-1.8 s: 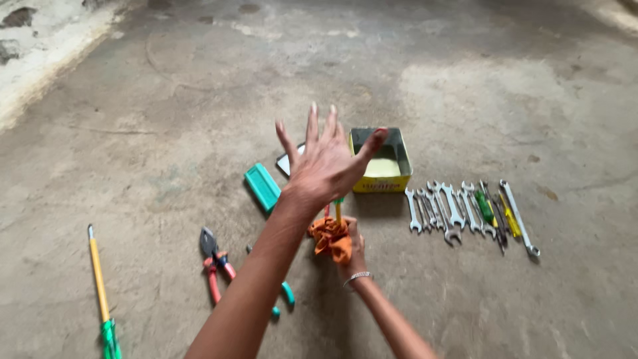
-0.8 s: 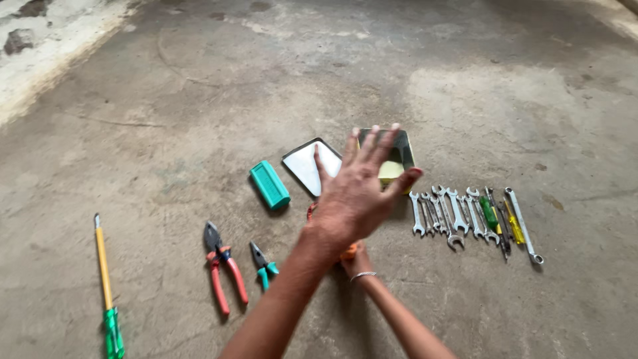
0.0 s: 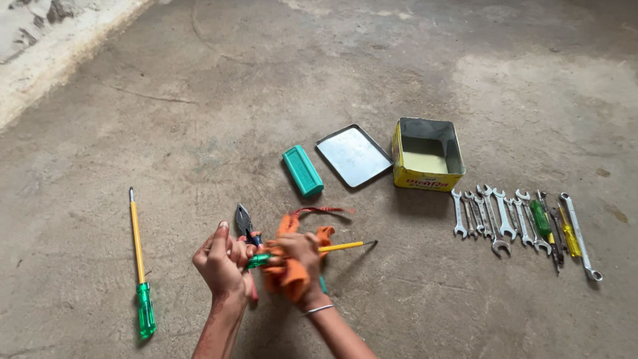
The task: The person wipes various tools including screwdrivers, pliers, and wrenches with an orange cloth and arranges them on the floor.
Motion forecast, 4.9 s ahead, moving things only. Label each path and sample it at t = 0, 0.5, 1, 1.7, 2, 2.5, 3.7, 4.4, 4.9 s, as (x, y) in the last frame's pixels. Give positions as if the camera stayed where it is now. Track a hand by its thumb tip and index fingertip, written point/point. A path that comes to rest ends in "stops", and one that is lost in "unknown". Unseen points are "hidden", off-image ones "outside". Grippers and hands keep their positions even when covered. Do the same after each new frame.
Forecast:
orange cloth: (294, 261) (336, 250) (303, 249) (260, 262) (327, 242) (260, 266) (296, 258) (255, 268) (302, 246)
long yellow screwdriver with green handle: (309, 251) (290, 272) (292, 264) (296, 263) (291, 269) (299, 267) (292, 268) (298, 264) (308, 263)
left hand: (220, 225)/(224, 253) (218, 255)/(234, 251) (212, 250)/(221, 273) (211, 252)/(223, 274) (208, 261)/(218, 281) (211, 258)/(223, 275) (207, 257)/(217, 277) (217, 252)/(233, 263) (232, 258)/(246, 277)
right hand: (270, 255)/(279, 244) (349, 254)/(349, 240) (316, 271)/(319, 254) (250, 286)/(245, 261) (357, 264)/(346, 243) (246, 298)/(240, 267) (321, 275)/(308, 252) (253, 298)/(247, 258) (337, 264)/(323, 241)

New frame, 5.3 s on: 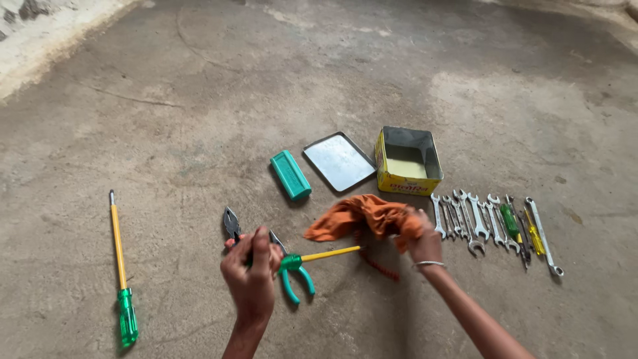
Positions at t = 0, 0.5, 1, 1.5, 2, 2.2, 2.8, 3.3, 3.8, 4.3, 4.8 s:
orange cloth: (369, 217) (404, 156) (344, 215) (371, 227) (347, 224) (345, 244) (388, 206) (332, 232) (376, 230) (348, 256) (372, 222)
long yellow screwdriver with green handle: (317, 256) (369, 197) (357, 193) (378, 201) (380, 195) (385, 202) (370, 207) (357, 212) (375, 215) (395, 219) (385, 219)
left hand: (263, 230)/(273, 256) (401, 142)/(396, 111) (379, 127)/(378, 130) (424, 139)/(390, 132) (428, 129)/(396, 93) (431, 142)/(399, 102) (436, 136)/(400, 92) (385, 141)/(354, 98) (437, 154)/(402, 107) (445, 160)/(408, 114) (419, 152)/(388, 146)
right hand: (404, 231)/(408, 213) (442, 138)/(421, 132) (344, 218)/(360, 205) (371, 224)/(393, 199) (350, 215)/(358, 200) (352, 244)/(355, 234) (364, 194)/(366, 177) (347, 216)/(337, 210) (367, 219)/(383, 174) (351, 247)/(353, 232) (372, 211)/(376, 182)

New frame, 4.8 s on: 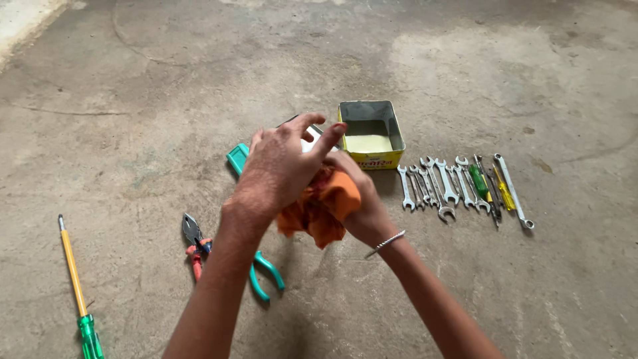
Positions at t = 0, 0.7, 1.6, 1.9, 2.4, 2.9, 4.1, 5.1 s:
orange cloth: (321, 207) (311, 242) (331, 243) (329, 224) (309, 234) (321, 222) (355, 189) (248, 317)
long yellow screwdriver with green handle: (320, 204) (314, 205) (334, 211) (324, 205) (306, 195) (314, 197) (208, 224) (140, 269)
left hand: (343, 130)/(324, 125) (346, 132)/(334, 133) (379, 137)/(360, 143) (366, 135)/(350, 138) (326, 124)/(302, 100) (337, 136)/(325, 138) (201, 271)/(228, 277) (182, 259)/(198, 274)
right hand: (321, 195)/(319, 166) (327, 242)/(326, 228) (336, 229)/(327, 223) (336, 204)/(325, 195) (324, 208)/(308, 208) (319, 214)/(314, 180) (381, 188)/(383, 183) (226, 330)/(220, 307)

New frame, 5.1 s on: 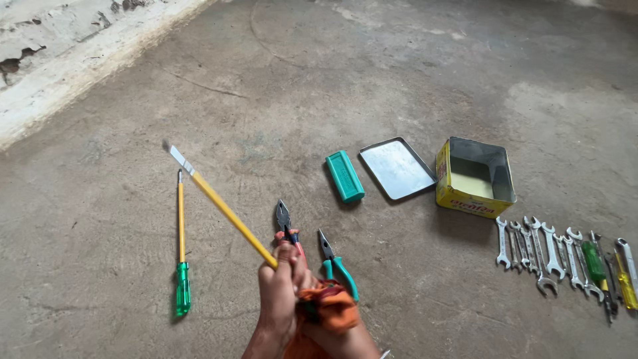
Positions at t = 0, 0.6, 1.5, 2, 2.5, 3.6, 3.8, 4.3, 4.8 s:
orange cloth: (324, 314) (379, 288) (342, 254) (330, 256) (353, 300) (340, 308) (346, 282) (392, 258) (394, 255)
long yellow screwdriver with green handle: (249, 237) (183, 166) (298, 163) (311, 149) (244, 109) (192, 171) (120, 246) (157, 230) (160, 223)
left hand: (285, 240)/(295, 258) (217, 167)/(230, 182) (312, 161)/(325, 169) (326, 156)/(330, 180) (262, 114)/(263, 139) (192, 180)/(186, 186) (129, 243)/(127, 243) (161, 243)/(154, 224) (157, 242)/(154, 225)
right hand: (300, 319)/(300, 295) (372, 252)/(379, 239) (329, 261)/(329, 245) (295, 269)/(292, 262) (344, 277)/(342, 256) (314, 280)/(315, 263) (352, 267)/(355, 255) (375, 255)/(381, 246) (373, 262)/(379, 253)

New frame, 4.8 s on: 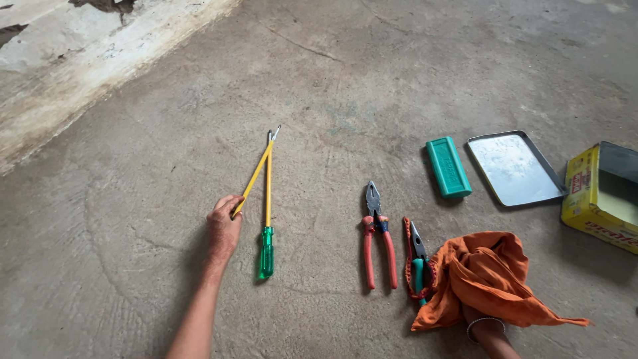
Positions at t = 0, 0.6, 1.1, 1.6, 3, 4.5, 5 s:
orange cloth: (483, 279) (482, 281) (480, 282) (475, 280) (472, 277) (619, 311) (553, 328)
long yellow screwdriver with green handle: (246, 194) (244, 199) (243, 198) (246, 197) (259, 206) stops
left hand: (241, 212)/(241, 196) (239, 217)/(239, 205) (238, 217)/(236, 205) (240, 219)/(239, 206) (259, 228)/(250, 214) (393, 266)/(389, 228) (444, 296)/(425, 251)
right hand: (456, 282)/(462, 272) (454, 281)/(461, 269) (454, 280)/(461, 269) (451, 280)/(462, 269) (449, 278)/(457, 263) (542, 294)/(590, 263) (519, 305)/(538, 282)

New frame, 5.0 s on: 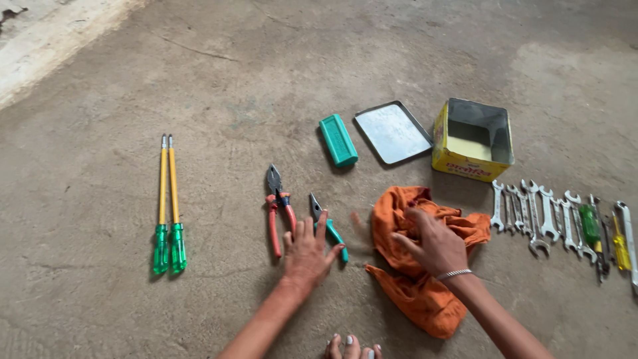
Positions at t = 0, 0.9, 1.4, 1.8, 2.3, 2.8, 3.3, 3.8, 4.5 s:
orange cloth: (424, 249) (453, 263) (470, 275) (419, 276) (457, 283) (461, 281) (431, 282) (464, 280) (464, 267)
teal-handled needle-nose pliers: (325, 225) (398, 232) (403, 236) (386, 241) (401, 234) (399, 233) (394, 237) (403, 231) (396, 233)
left hand: (342, 246)/(321, 212) (389, 252)/(382, 219) (391, 258)/(380, 221) (377, 252)/(374, 224) (390, 254)/(376, 222) (390, 251)/(377, 221) (384, 250)/(373, 224) (394, 246)/(378, 222) (377, 231)/(371, 228)
right hand: (396, 238)/(412, 216) (453, 236)/(446, 217) (460, 244)/(453, 218) (398, 259)/(394, 240) (452, 247)/(446, 229) (449, 247)/(451, 230) (408, 257)/(397, 241) (462, 239)/(457, 223) (448, 231)/(443, 226)

